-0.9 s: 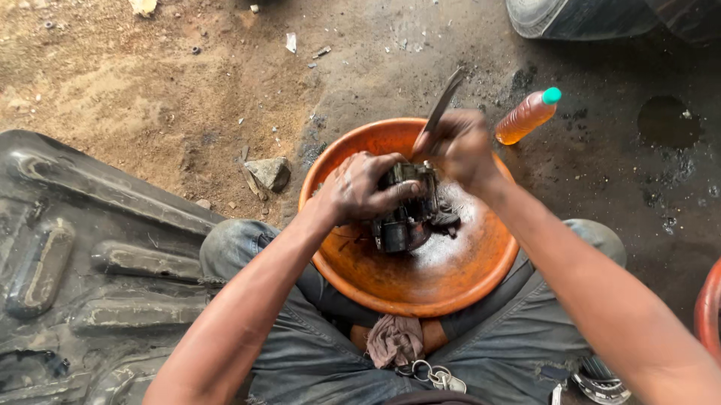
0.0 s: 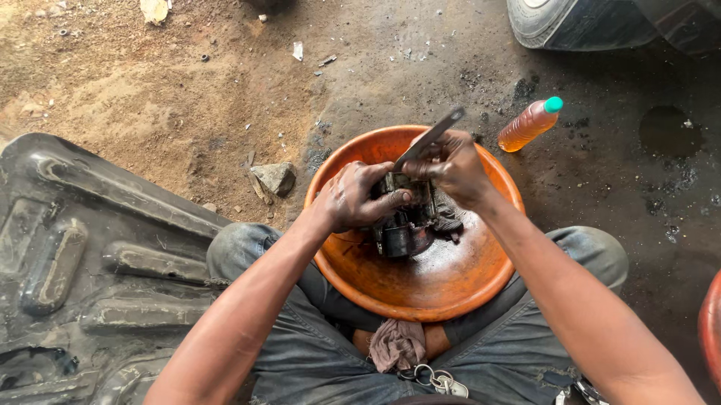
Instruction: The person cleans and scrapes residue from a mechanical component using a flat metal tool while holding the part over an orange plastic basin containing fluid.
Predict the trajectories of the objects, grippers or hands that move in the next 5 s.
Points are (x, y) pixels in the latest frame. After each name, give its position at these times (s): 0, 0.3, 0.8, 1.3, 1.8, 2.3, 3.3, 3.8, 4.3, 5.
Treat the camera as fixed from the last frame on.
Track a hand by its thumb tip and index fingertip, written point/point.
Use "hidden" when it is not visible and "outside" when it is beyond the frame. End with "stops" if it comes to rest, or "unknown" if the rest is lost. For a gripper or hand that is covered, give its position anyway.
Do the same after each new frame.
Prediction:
flat metal scraper blade: (429, 137) (430, 139) (414, 153) (444, 125) (454, 103) (455, 102) (423, 118) (418, 126) (418, 127) (429, 112)
left hand: (408, 199)/(402, 178) (406, 197)/(394, 174) (400, 202)/(392, 187) (421, 191)/(406, 159) (443, 187)/(428, 164) (442, 182)/(421, 169) (443, 181)/(430, 161) (448, 188)/(424, 162) (455, 180)/(423, 164) (453, 183)/(430, 163)
right hand: (406, 167)/(408, 157) (412, 158)/(414, 156) (397, 179)/(403, 175) (423, 148)/(427, 142) (441, 124)/(441, 134) (436, 117)/(435, 127) (421, 129)/(429, 139) (418, 137)/(433, 152) (421, 141)/(425, 146) (427, 131)/(440, 139)

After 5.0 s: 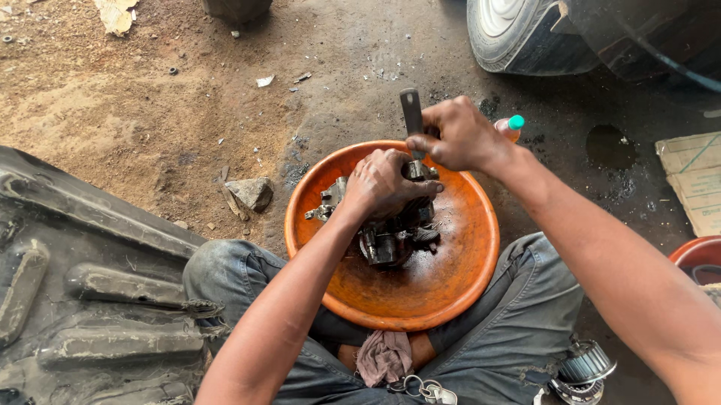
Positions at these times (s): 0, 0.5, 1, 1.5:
flat metal scraper blade: (413, 124) (421, 142) (466, 127) (391, 162)
greasy metal engine component: (383, 219) (385, 220) (374, 218) (365, 234)
left hand: (438, 192)/(415, 173) (438, 193)/(409, 177) (428, 164)/(402, 166) (375, 158)/(360, 171)
right hand: (412, 142)/(424, 150) (423, 155)/(419, 160) (449, 137)/(447, 143) (390, 176)/(391, 168)

